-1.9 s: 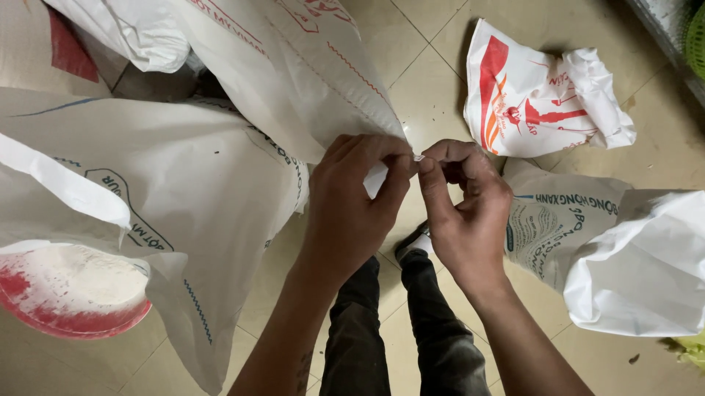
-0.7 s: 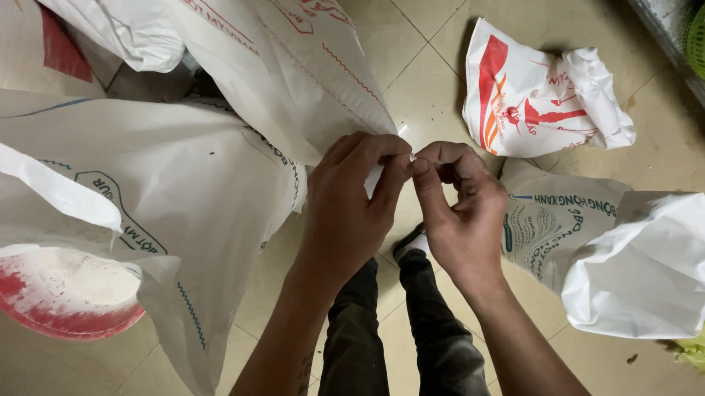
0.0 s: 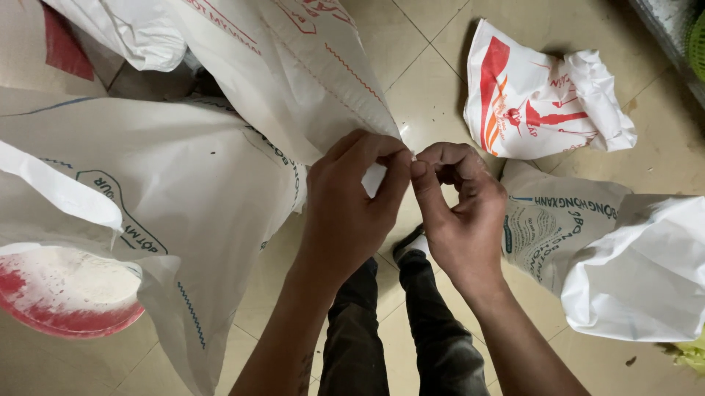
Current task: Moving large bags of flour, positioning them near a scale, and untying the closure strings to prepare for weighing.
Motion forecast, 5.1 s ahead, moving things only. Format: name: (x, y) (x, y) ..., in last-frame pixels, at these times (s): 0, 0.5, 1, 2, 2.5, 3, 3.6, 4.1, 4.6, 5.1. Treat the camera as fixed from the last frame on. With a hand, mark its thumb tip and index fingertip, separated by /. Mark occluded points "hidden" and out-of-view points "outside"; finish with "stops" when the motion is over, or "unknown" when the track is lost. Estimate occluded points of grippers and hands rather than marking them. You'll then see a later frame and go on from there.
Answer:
white closure string: (414, 157) (414, 159) (414, 157) (420, 163) (421, 165) (425, 165) (438, 170) (445, 139) (427, 96) outside
left hand: (402, 154)/(402, 162) (410, 112)/(404, 127) (409, 161)/(404, 170) (408, 165)/(405, 174) (409, 162)/(411, 164) (410, 161)/(412, 168) (359, 150)/(372, 151) (401, 279)/(407, 276) (125, 367)/(112, 348) outside
right hand: (418, 161)/(420, 168) (421, 159)/(419, 166) (419, 161)/(421, 168) (426, 165)/(428, 175) (432, 165)/(427, 165) (436, 162)/(429, 168) (494, 173)/(484, 175) (538, 114)/(540, 123) (631, 58)/(614, 14) outside

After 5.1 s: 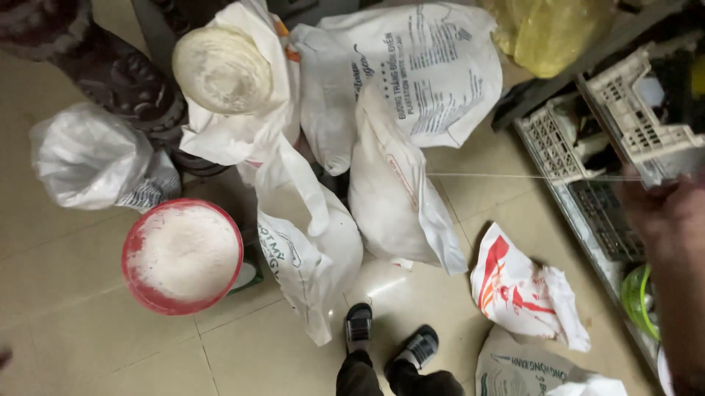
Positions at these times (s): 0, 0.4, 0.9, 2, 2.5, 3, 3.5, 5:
white closure string: (485, 176) (438, 177) (424, 167) (498, 153) (555, 352) outside outside outside
left hand: (74, 327)/(80, 319) (374, 178)/(373, 173) (384, 181)/(382, 189) outside outside/(509, 394) outside outside outside
right hand: (682, 170)/(679, 190) (457, 157)/(454, 147) (435, 171)/(434, 171) outside (571, 289)/(552, 289) outside outside unknown

